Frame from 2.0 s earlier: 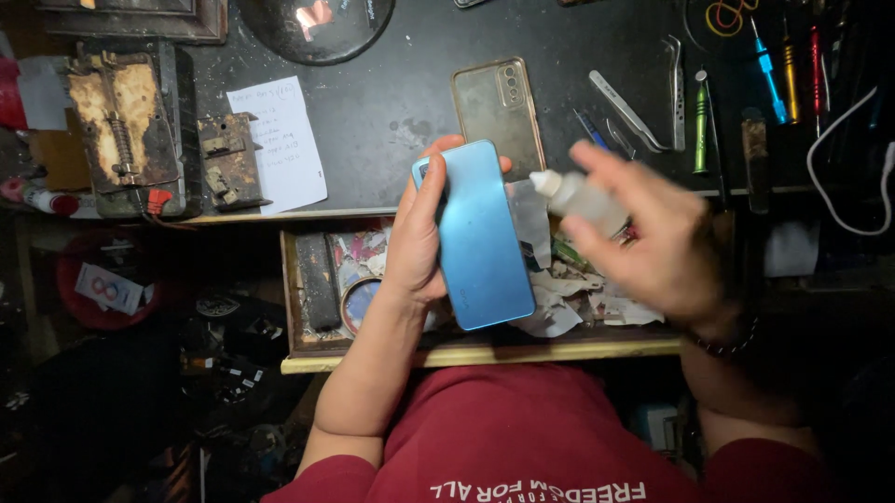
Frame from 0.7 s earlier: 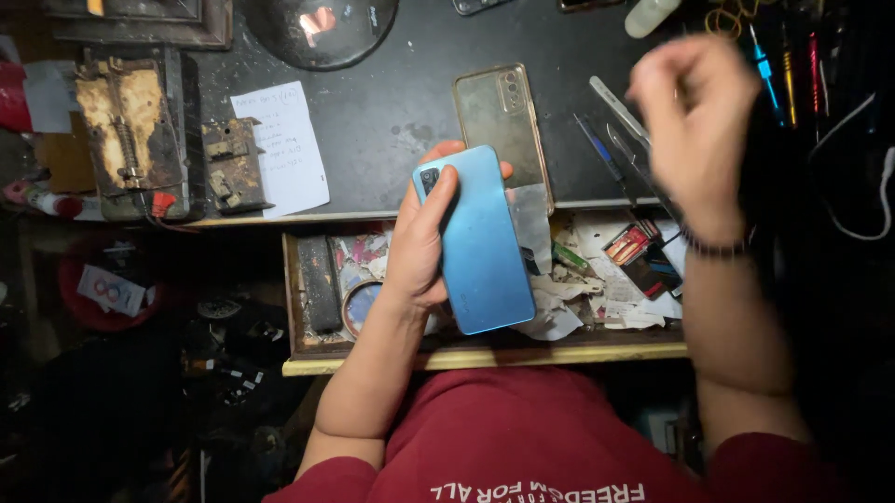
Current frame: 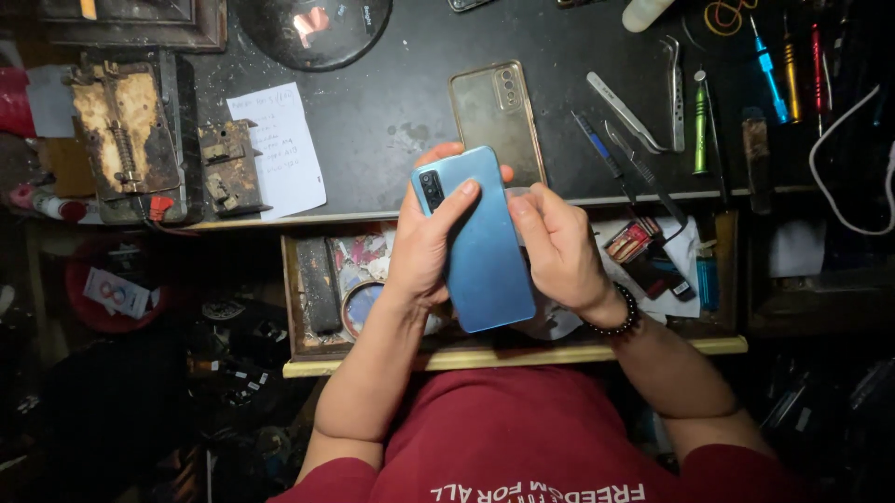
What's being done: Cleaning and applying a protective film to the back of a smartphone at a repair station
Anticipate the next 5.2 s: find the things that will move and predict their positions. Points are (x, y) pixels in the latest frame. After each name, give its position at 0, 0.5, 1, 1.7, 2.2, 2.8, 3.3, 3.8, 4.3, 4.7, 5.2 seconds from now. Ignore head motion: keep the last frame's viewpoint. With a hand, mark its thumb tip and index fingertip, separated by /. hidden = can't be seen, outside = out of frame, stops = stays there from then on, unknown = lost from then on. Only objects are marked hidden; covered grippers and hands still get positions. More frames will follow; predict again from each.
thin clear plastic sheet: (520, 212) (517, 214) (521, 213) (522, 212) (520, 209) (521, 210) (524, 207) (521, 204) (521, 200) stops
right hand: (519, 200)/(514, 229) (518, 201)/(524, 236) (520, 194)/(532, 232) (522, 194)/(540, 235) (518, 191)/(536, 230) (515, 183)/(539, 223) (521, 178)/(542, 222) (520, 168)/(542, 215) (520, 163)/(538, 208) (525, 164)/(537, 210) (521, 158)/(533, 207)

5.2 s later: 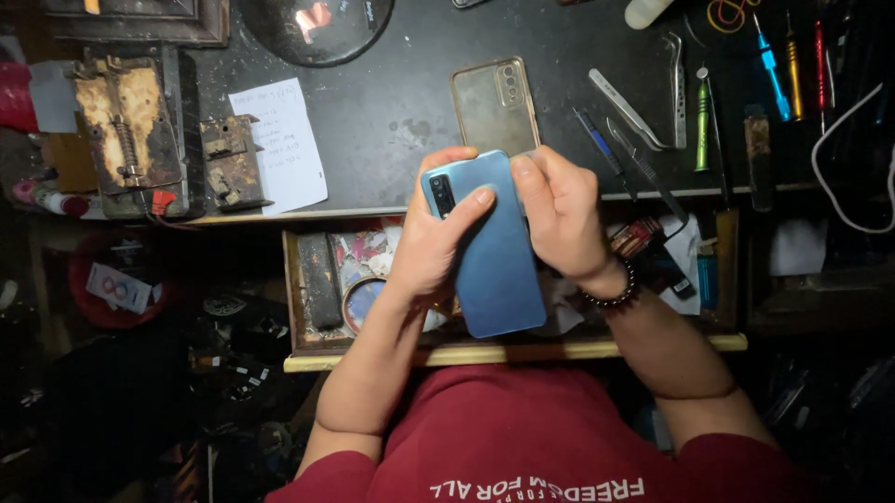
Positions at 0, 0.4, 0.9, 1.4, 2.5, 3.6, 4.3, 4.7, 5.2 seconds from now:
blue smartphone: (485, 245) (485, 246) (485, 247) (490, 247) (481, 257) (478, 266) (473, 263) (473, 270) (472, 273)
thin clear plastic sheet: (522, 190) (521, 188) (521, 188) (529, 186) (532, 205) (532, 200) (541, 208) (534, 210) (533, 215)
left hand: (487, 190)/(468, 155) (490, 192)/(470, 157) (487, 193)/(468, 158) (487, 189)/(483, 160) (451, 184)/(517, 182) (465, 182)/(526, 183) (464, 170)/(515, 181) (471, 180)/(521, 190) (480, 187)/(527, 201)
right hand: (522, 153)/(534, 202) (522, 149)/(533, 196) (517, 148)/(526, 192) (518, 149)/(536, 195) (524, 179)/(534, 210) (525, 180)/(544, 207) (533, 193)/(549, 226) (530, 190)/(545, 224) (533, 195)/(560, 221)

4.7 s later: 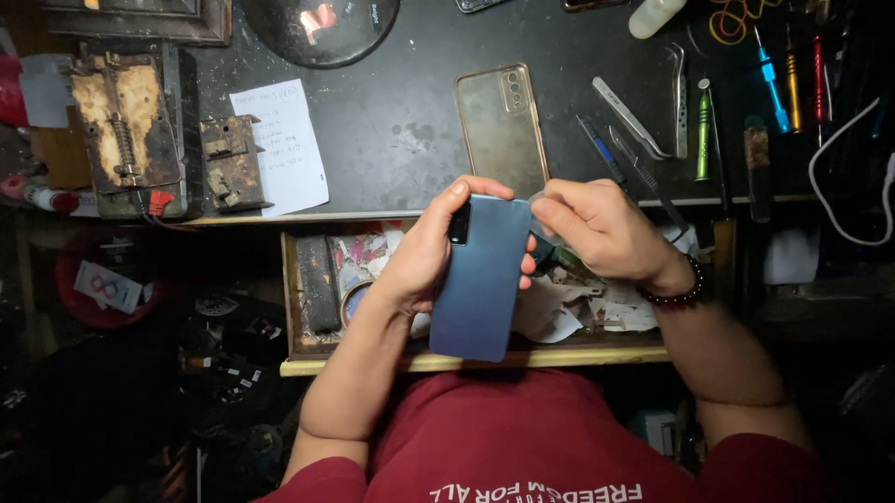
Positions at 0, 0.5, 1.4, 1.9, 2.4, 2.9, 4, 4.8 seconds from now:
blue smartphone: (481, 278) (480, 282) (478, 287) (481, 286) (483, 287) (485, 292) (492, 299) (487, 280)
left hand: (482, 188)/(530, 199) (491, 196)/(537, 210) (488, 200)/(532, 213) (494, 201)/(539, 215) (466, 182)/(537, 224) (480, 191)/(529, 234) (500, 195)/(544, 243) (461, 179)/(535, 211)
right hand: (537, 198)/(551, 233) (540, 204)/(567, 230) (533, 205)/(535, 227) (523, 197)/(554, 224) (516, 195)/(544, 227) (505, 209)/(545, 232) (495, 214)/(538, 228) (529, 186)/(561, 218)

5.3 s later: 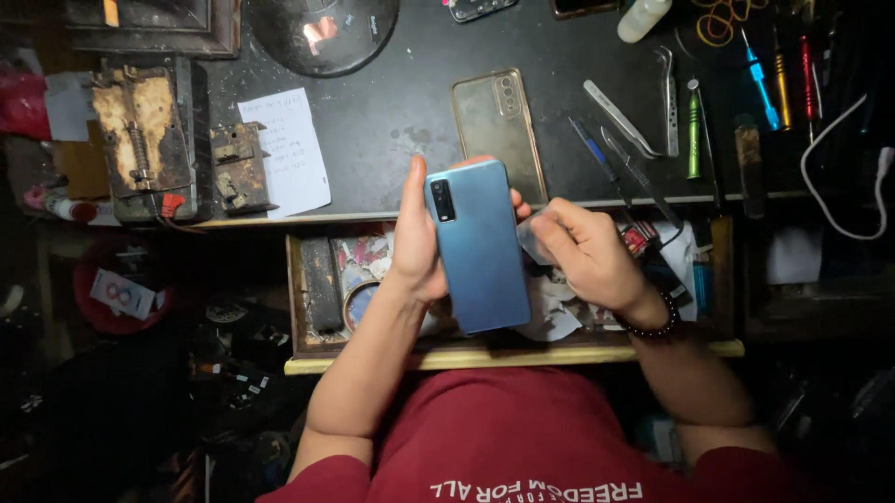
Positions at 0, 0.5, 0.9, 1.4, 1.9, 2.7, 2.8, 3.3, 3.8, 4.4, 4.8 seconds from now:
blue smartphone: (480, 246) (476, 213) (479, 214) (460, 197) (459, 195) (460, 191) (455, 188) (480, 175) (515, 148) (470, 129) (460, 134)
thin clear plastic sheet: (536, 240) (553, 256) (554, 267) (549, 262) (551, 249) (535, 259) (528, 258) (590, 194) (569, 72) (517, 150) (501, 165)
left hand: (418, 157)/(498, 159) (394, 128)/(483, 115) (402, 126)/(488, 121) (361, 120)/(469, 111) (342, 141)/(449, 112) (342, 138)/(437, 105) (333, 139)/(430, 100) (338, 156)/(388, 108) (522, 233)/(474, 101) (496, 181)/(420, 92) (495, 169)/(415, 96)
right hand: (538, 221)/(547, 256) (554, 229)/(565, 269) (546, 251)/(554, 277) (541, 263)/(531, 245) (553, 249)/(551, 255) (517, 261)/(519, 293) (520, 256)/(516, 285) (573, 215)/(543, 221) (566, 94)/(581, 140) (512, 155)/(519, 171) (499, 186)/(503, 206)

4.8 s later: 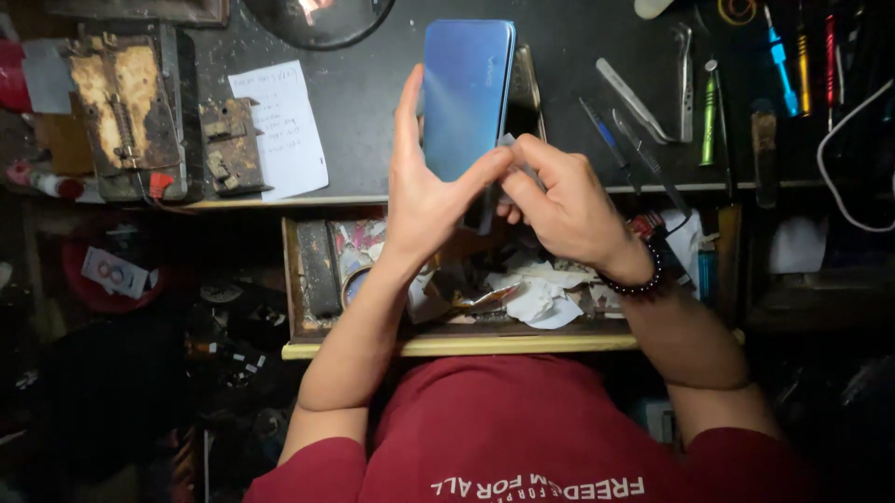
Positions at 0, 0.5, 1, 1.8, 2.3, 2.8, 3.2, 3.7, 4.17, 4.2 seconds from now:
blue smartphone: (466, 112) (459, 120) (449, 122) (429, 98) (435, 98) (440, 103) (445, 107) (473, 130) stops
thin clear plastic sheet: (508, 147) (500, 185) (494, 183) (509, 151) (513, 158) (515, 154) (515, 160) (516, 188) (517, 205) (518, 206)
left hand: (502, 150)/(417, 69) (490, 140)/(430, 93) (476, 142)/(410, 96) (424, 104)/(427, 133) (421, 106)/(426, 145) (422, 114)/(426, 157) (421, 116)/(425, 161) (456, 128)/(443, 171) (462, 133)/(447, 168) (464, 135)/(448, 169)
right hand: (505, 169)/(508, 190) (495, 190)/(498, 211) (481, 187)/(464, 183) (508, 161)/(502, 183) (508, 168)/(495, 166) (512, 160)/(498, 161) (508, 167)/(496, 170) (502, 182)/(509, 207) (503, 191)/(507, 215) (502, 192)/(508, 217)

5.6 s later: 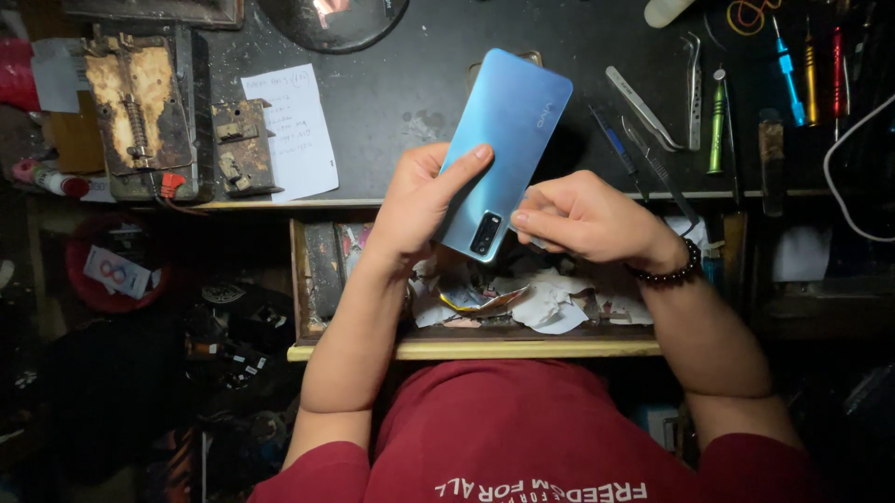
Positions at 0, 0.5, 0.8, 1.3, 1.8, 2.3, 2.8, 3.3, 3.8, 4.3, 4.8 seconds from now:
blue smartphone: (502, 156) (500, 159) (500, 161) (498, 154) (502, 159) (488, 144) (486, 143) (485, 143) (484, 144) (489, 149) (482, 141)
thin clear plastic sheet: (529, 224) (530, 224) (530, 231) (526, 224) (527, 233) (520, 221) (518, 225) (510, 229) (506, 238) (511, 249) (503, 241)
left hand: (490, 153)/(477, 183) (490, 154)/(476, 184) (492, 157)/(475, 188) (488, 148)/(473, 185) (491, 154)/(477, 188) (480, 140)/(465, 180) (477, 138)/(462, 178) (476, 139)/(458, 179) (474, 141)/(460, 180) (479, 145)/(462, 183) (471, 139)/(457, 181)
right hand: (516, 219)/(520, 240) (510, 219)/(512, 236) (510, 225)/(512, 243) (506, 220)/(506, 237) (510, 229)/(510, 246) (506, 215)/(500, 240) (501, 221)/(498, 243) (496, 228)/(493, 253) (493, 230)/(490, 256) (497, 237)/(500, 265) (498, 233)/(495, 263)

